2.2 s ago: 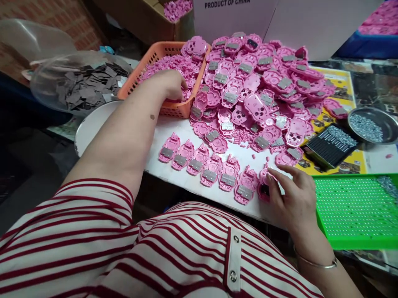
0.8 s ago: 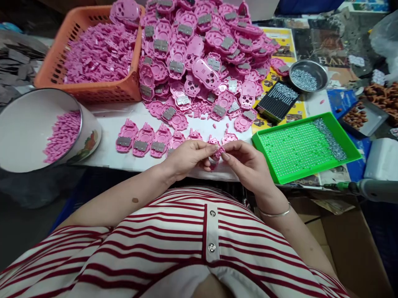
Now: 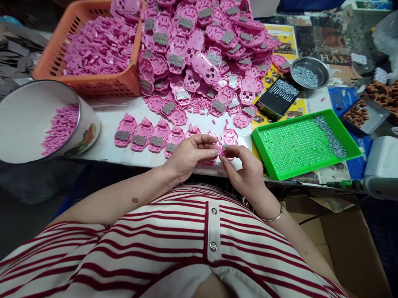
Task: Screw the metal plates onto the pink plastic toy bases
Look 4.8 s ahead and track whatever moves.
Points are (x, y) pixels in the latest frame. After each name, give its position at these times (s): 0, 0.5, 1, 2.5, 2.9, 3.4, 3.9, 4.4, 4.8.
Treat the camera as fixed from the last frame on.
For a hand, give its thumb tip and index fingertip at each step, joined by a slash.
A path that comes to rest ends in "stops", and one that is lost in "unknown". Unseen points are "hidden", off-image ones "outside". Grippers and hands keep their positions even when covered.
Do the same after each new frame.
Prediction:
pink toy base with dark plate: (229, 142) (229, 142) (229, 142) (226, 148) stops
small pink plastic piece: (221, 151) (222, 152) (230, 166) (228, 139) stops
left hand: (222, 151)/(216, 140) (227, 160)/(225, 138) (234, 162)/(230, 138) (222, 158)/(228, 155) (221, 157)/(227, 156) stops
right hand: (222, 158)/(222, 150) (224, 164)/(218, 146) (242, 168)/(230, 165) (231, 143)/(229, 137) stops

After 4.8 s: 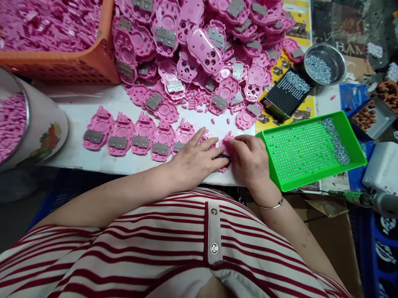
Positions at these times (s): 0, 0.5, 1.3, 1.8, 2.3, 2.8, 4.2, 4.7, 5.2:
pink toy base with dark plate: (225, 153) (227, 154) (226, 155) (226, 155) (226, 154) (226, 154) (223, 155) (221, 157) (216, 157)
pink toy base with grey plate: hidden (206, 140) (206, 140) (206, 140) (206, 140) (206, 140) (206, 140) (204, 149) (204, 153)
left hand: (217, 163)/(227, 160) (221, 167)/(226, 157) (220, 168)/(225, 157) (220, 168)/(224, 158) (219, 168)/(224, 159) (217, 168)/(224, 159) (218, 166)/(224, 158) (204, 164)/(205, 152) (201, 165)/(203, 152)
right hand: (233, 146)/(228, 139) (245, 152)/(242, 147) (228, 133)/(231, 138) (227, 135)/(232, 138) (245, 137)/(247, 141) (244, 153)/(242, 144) (230, 154)/(228, 140) (226, 145)/(224, 134) (211, 147)/(206, 136)

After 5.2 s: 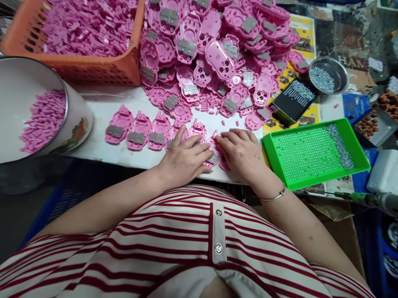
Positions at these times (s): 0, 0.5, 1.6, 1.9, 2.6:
pink toy base with dark plate: (225, 157) (225, 157) (241, 164) (250, 172) (252, 179)
pink toy base with grey plate: (213, 153) (212, 151) (217, 154) (223, 154) (223, 154)
pink toy base with grey plate: (197, 133) (198, 131) (212, 139) stops
grey electric screwdriver: (383, 204) (383, 204) outside outside outside
left hand: (211, 164)/(213, 152) (209, 164)/(213, 153) (248, 179)/(251, 155) (251, 193)/(256, 169) (251, 196)/(257, 169)

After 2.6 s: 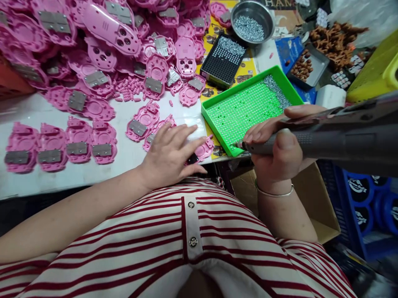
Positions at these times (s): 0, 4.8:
pink toy base with grey plate: (159, 134) (182, 103)
grey electric screwdriver: (333, 138) (327, 129)
left hand: (204, 168)/(203, 139) (188, 107)/(187, 93)
right hand: (279, 135)/(281, 109) (360, 89)/(381, 67)

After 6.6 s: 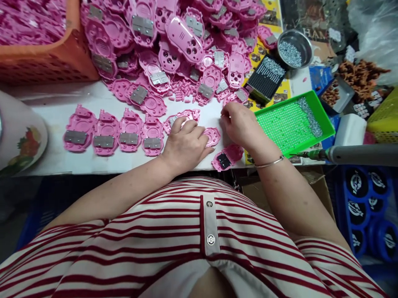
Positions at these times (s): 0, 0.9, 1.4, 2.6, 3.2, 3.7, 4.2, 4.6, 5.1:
left hand: (213, 146)/(207, 139) (211, 147)/(203, 142) (212, 146)/(203, 141) (215, 145)/(206, 139) (213, 134)/(215, 132) (212, 147)/(208, 139) (213, 145)/(207, 140) stops
right hand: (225, 116)/(219, 114) (213, 123)/(216, 130) (217, 118)/(221, 120) (219, 128)/(221, 127) (214, 143)/(213, 140) (220, 134)/(215, 132) (219, 140)/(215, 138) (223, 142)/(216, 131) (220, 139)/(215, 135)

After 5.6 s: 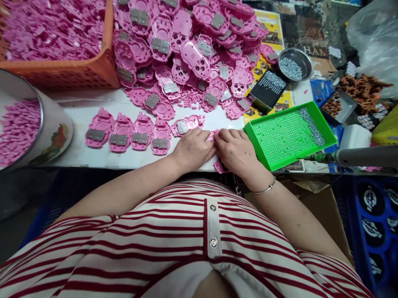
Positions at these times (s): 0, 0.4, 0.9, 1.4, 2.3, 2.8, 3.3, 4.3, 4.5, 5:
right hand: (219, 143)/(217, 140) (219, 140)/(218, 140) (230, 144)/(230, 146) (226, 126)/(225, 130) (217, 128)/(218, 130) (225, 132)/(219, 133) (218, 126)/(218, 129) (219, 128)/(221, 127) (217, 127)/(219, 129) (213, 129)/(220, 130)

